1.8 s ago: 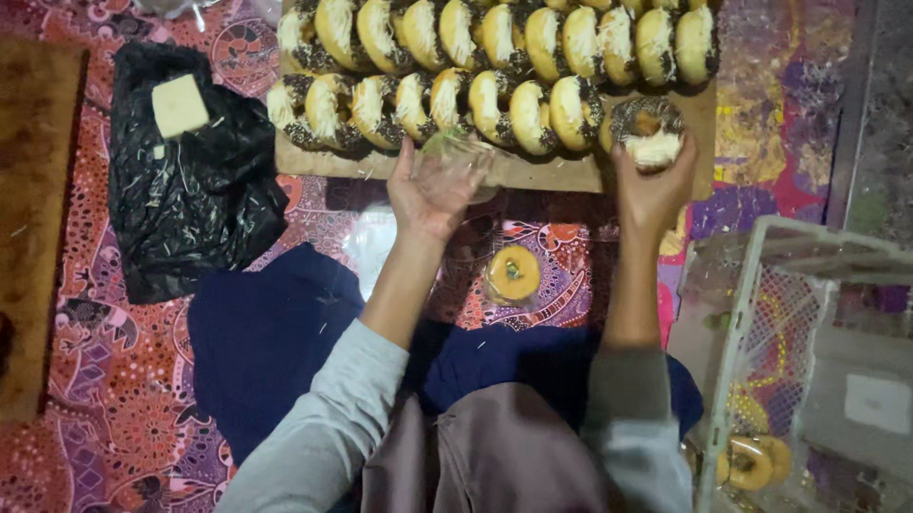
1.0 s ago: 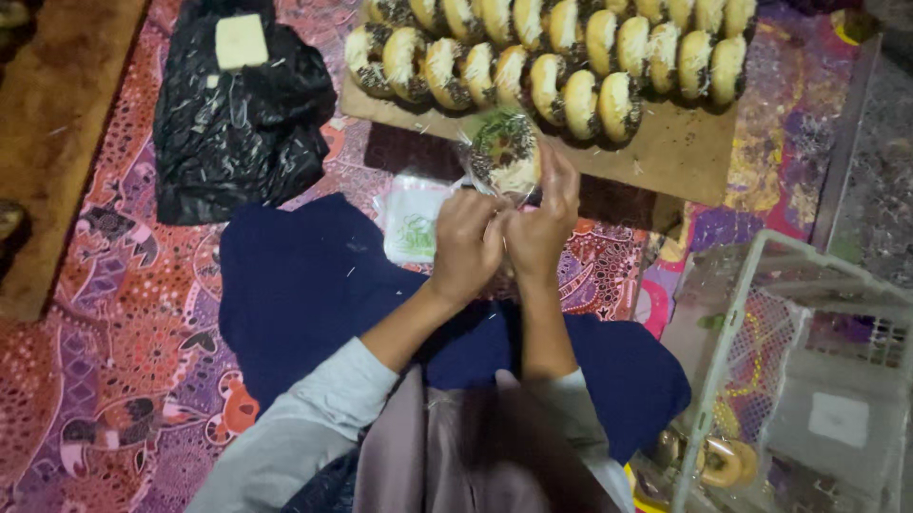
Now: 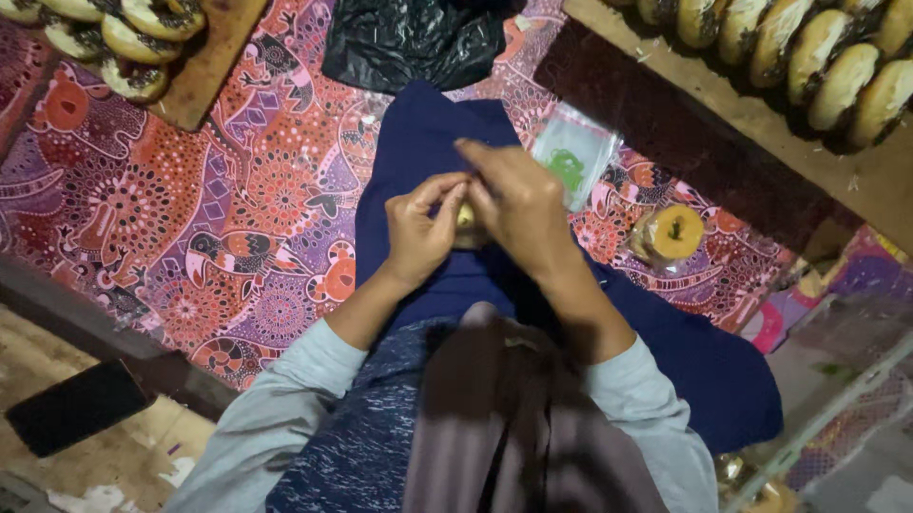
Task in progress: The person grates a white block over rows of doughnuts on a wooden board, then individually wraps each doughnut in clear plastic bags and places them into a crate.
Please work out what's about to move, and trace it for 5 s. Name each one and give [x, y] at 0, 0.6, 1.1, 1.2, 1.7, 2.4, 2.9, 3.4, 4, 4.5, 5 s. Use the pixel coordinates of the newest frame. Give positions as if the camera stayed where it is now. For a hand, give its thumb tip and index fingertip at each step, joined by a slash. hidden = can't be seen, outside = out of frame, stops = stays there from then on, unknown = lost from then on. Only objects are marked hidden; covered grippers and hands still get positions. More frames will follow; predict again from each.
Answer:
chocolate and cheese doughnut: [465, 219] [470, 230] [466, 199] [469, 192] [676, 254] [686, 245] [851, 498] hidden hidden hidden hidden
wrapped doughnut: [676, 231] [676, 231] [676, 231] [676, 231] [676, 231] [684, 229] [840, 490] hidden hidden hidden hidden
wrapped doughnut: [651, 239] [651, 239] [651, 239] [651, 239] [667, 243] [688, 247] [836, 495] hidden hidden hidden hidden
clear plastic bag with green logo: [465, 214] [471, 222] [466, 199] [470, 193] [673, 254] [686, 245] [851, 498] hidden hidden hidden hidden
clear plastic bag with green logo: hidden hidden hidden hidden hidden hidden hidden [602, 200] [624, 192] [713, 150] [738, 122]
left hand: [455, 187]/[460, 177] [444, 164]/[462, 172] [436, 204]/[428, 223] [435, 206]/[428, 223] [639, 225]/[631, 215] [676, 232]/[673, 239] [591, 148]/[594, 127] [609, 203]/[624, 189] [603, 158]/[610, 142] [674, 178]/[679, 131] [727, 51]/[748, 49]
right hand: [489, 173]/[480, 143] [515, 195]/[491, 190] [513, 205]/[514, 217] [530, 220]/[537, 222] [707, 252]/[697, 243] [721, 258]/[728, 244] [832, 502]/[843, 492] [736, 282]/[775, 264] [657, 218]/[677, 211] [685, 188]/[741, 148] [901, 145]/[856, 136]

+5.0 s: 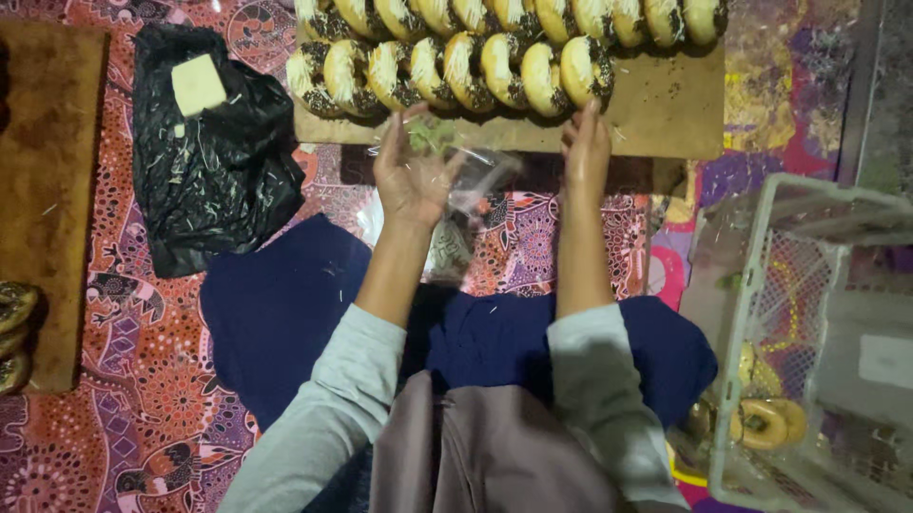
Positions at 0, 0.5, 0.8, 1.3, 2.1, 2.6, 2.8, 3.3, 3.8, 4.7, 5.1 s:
chocolate and cheese doughnut: [586, 71] [613, 64] [458, 194] [406, 153] [226, 367] [260, 381] [247, 378] [258, 360] [301, 342] [365, 296] [512, 271]
clear plastic bag with green logo: [449, 161] [435, 145] [429, 145] [426, 128] [275, 329] [299, 359] [285, 348] [291, 338] [317, 331] [367, 294] [514, 271]
left hand: [395, 124]/[416, 112] [368, 122]/[419, 108] [366, 125]/[406, 95] [449, 169]/[438, 134] [236, 313]/[249, 306] [270, 339]/[278, 330] [240, 344]/[250, 330] [252, 352]/[258, 337] [246, 323]/[280, 301] [339, 322]/[339, 326] [411, 205]/[395, 197]
right hand: [594, 101]/[574, 106] [587, 74]/[655, 57] [474, 219]/[511, 166] [431, 173]/[467, 121] [272, 330]/[271, 320] [282, 320]/[254, 299] [337, 291]/[322, 275] [334, 280]/[331, 255] [338, 306]/[321, 294] [397, 274]/[401, 276] [526, 248]/[539, 236]

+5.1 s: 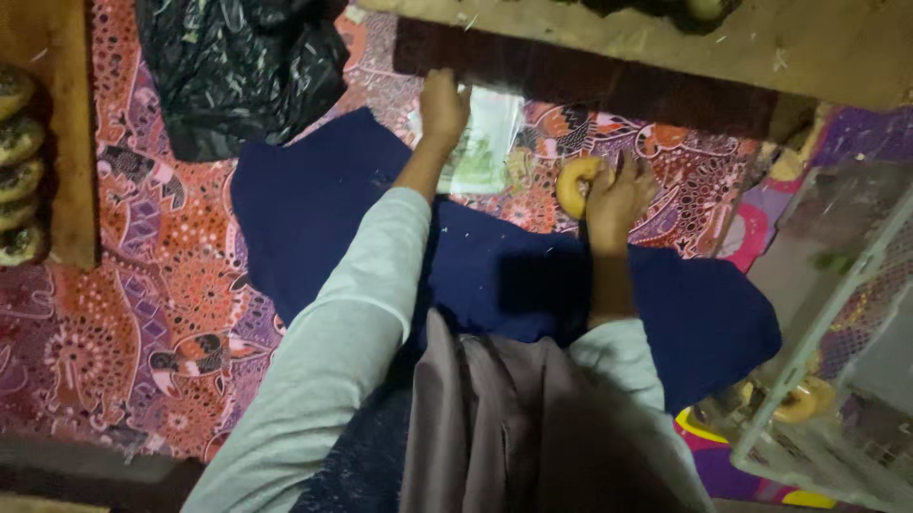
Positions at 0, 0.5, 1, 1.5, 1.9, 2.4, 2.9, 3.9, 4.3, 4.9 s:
chocolate and cheese doughnut: [702, 10] [702, 10] [702, 10] [702, 10] outside [539, 53] [457, 20] [234, 308] [166, 310] [252, 237]
clear plastic bag with green logo: hidden [497, 116] [574, 110] [546, 24] outside [527, 12] [451, 13] [192, 323] [106, 322] [235, 247]
left hand: [470, 85]/[453, 72] [475, 94]/[471, 84] [519, 144]/[500, 88] outside outside outside [472, 37]/[501, 3] [281, 218]/[292, 210] [254, 237]/[261, 221] [265, 227]/[278, 236]
right hand: [605, 161]/[625, 149] [521, 114]/[519, 99] [531, 130]/[560, 65] outside outside [512, 118]/[577, 47] [473, 82]/[527, 3] [285, 239]/[264, 224] [362, 226]/[346, 174] [353, 183]/[359, 191]

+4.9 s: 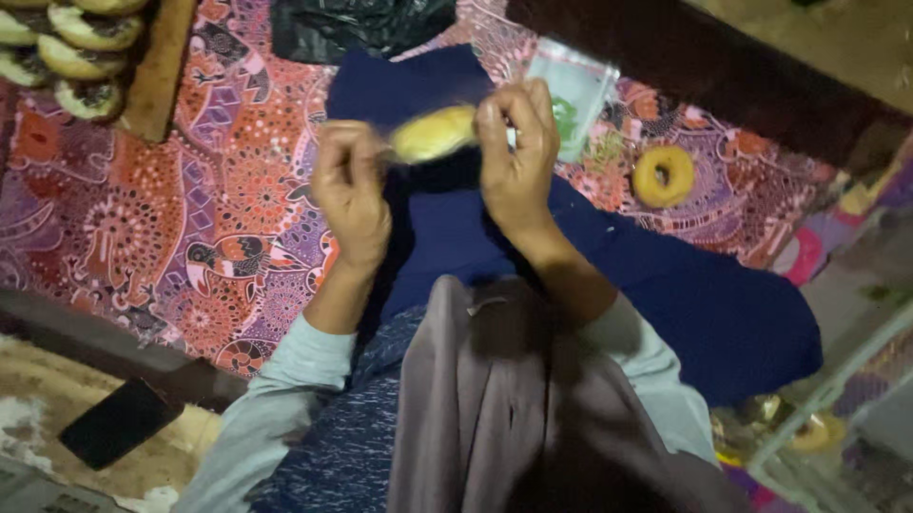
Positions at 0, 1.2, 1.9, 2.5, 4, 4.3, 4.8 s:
chocolate and cheese doughnut: [434, 134] [675, 164] stops
chocolate and cheese doughnut: hidden hidden hidden hidden [779, 24] [654, 12] [640, 9]
clear plastic bag with green logo: [434, 134] [675, 164] stops
clear plastic bag with green logo: hidden [585, 115] [617, 156] [675, 134] outside outside [631, 6]
left hand: [377, 150]/[383, 163] [579, 125]/[578, 104] [611, 151]/[611, 146] [651, 126]/[658, 114] outside outside [638, 110]/[645, 75]
right hand: [484, 120]/[481, 132] [786, 170]/[780, 162] [650, 159]/[640, 150] [679, 153]/[704, 114] [741, 50]/outside [618, 50]/outside [645, 53]/[684, 4]

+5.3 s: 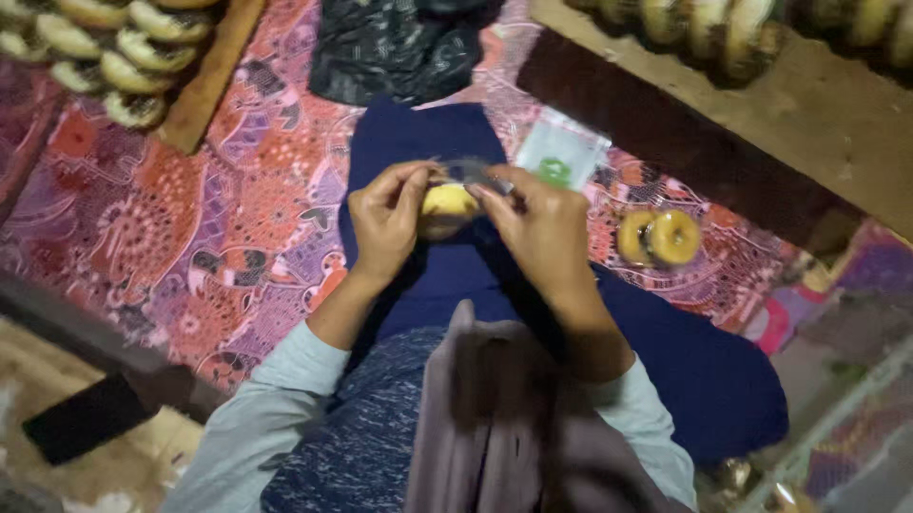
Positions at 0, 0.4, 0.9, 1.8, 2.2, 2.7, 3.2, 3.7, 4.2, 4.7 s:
chocolate and cheese doughnut: [639, 237] [639, 237] [639, 237] [639, 237] [639, 237] [639, 237] [639, 237] [639, 237] [639, 237] [661, 242]
chocolate and cheese doughnut: [672, 237] [672, 237] [672, 237] [672, 237] [672, 237] [672, 237] [681, 248] [666, 247] [652, 250] [747, 200]
chocolate and cheese doughnut: [448, 208] [425, 230] [456, 194] [441, 191] [561, 206] [700, 220] [786, 288] [697, 258] [713, 281] [762, 227]
clear plastic bag with green logo: [639, 237] [639, 237] [639, 237] [639, 237] [639, 237] [639, 237] [639, 237] [639, 237] [639, 237] [658, 242]
clear plastic bag with green logo: [672, 237] [672, 237] [672, 237] [672, 237] [672, 237] [672, 237] [681, 248] [666, 247] [652, 250] [746, 200]
clear plastic bag with green logo: [454, 197] [425, 223] [454, 189] [441, 191] [561, 206] [700, 220] [783, 288] [697, 258] [713, 281] [762, 227]
left hand: [427, 176]/[436, 167] [414, 182]/[420, 172] [430, 188]/[420, 167] [413, 212]/[409, 224] [525, 210]/[512, 226] [663, 221]/[652, 225] [719, 228]/[715, 224] [709, 215]/[704, 222] [599, 175]/[604, 176] [667, 171]/[671, 178]
right hand: [476, 199]/[483, 180] [422, 190]/[412, 163] [474, 222]/[473, 183] [510, 180]/[517, 176] [655, 232]/[658, 230] [748, 255]/[755, 242] [819, 295]/[800, 279] [716, 256]/[700, 243] [717, 270]/[707, 258] [766, 226]/[758, 208]

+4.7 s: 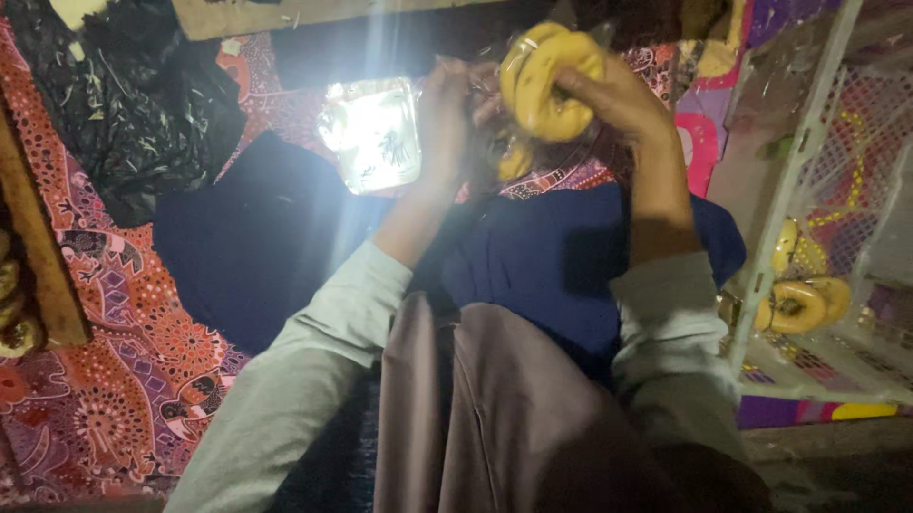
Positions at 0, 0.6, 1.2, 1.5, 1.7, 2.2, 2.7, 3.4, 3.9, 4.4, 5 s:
chocolate and cheese doughnut: [506, 154] [526, 125] [710, 192] [787, 220] [791, 221] [791, 221] [791, 221] hidden hidden hidden hidden
chocolate and cheese doughnut: [534, 68] [534, 119] [718, 198] [794, 230] [794, 235] [794, 235] [794, 235] hidden hidden hidden hidden
chocolate and cheese doughnut: [558, 87] [539, 140] [727, 221] [804, 254] [783, 270] [783, 270] [783, 270] hidden hidden hidden hidden
clear plastic bag with green logo: [506, 154] [524, 125] [710, 194] [781, 220] hidden hidden hidden hidden hidden hidden hidden
clear plastic bag with green logo: [534, 68] [533, 119] [717, 198] [793, 230] hidden hidden hidden hidden hidden hidden hidden
clear plastic bag with green logo: [558, 87] [539, 140] [727, 221] [804, 254] [783, 270] [783, 270] [783, 270] hidden hidden hidden hidden
clear plastic bag with green logo: hidden hidden hidden hidden [370, 103] [508, 129] [483, 112] [538, 93] [558, 62] [496, 60] [311, 18]
left hand: [452, 91]/[465, 92] [492, 134]/[506, 129] [326, 87]/[302, 75] [337, 95]/[325, 96] [351, 94]/[344, 98] [475, 141]/[485, 111] [454, 83]/[455, 76] [498, 68]/[495, 50] [523, 231]/[531, 199] [511, 261]/[524, 247] outside
right hand: [560, 84]/[554, 65] [552, 136]/[554, 93] [800, 150]/[795, 139] [844, 195]/[840, 191] [802, 236]/[803, 235] [581, 124]/[626, 60] [711, 147]/[741, 110] [727, 158]/[753, 126] [533, 76]/[561, 25] [475, 68]/outside outside

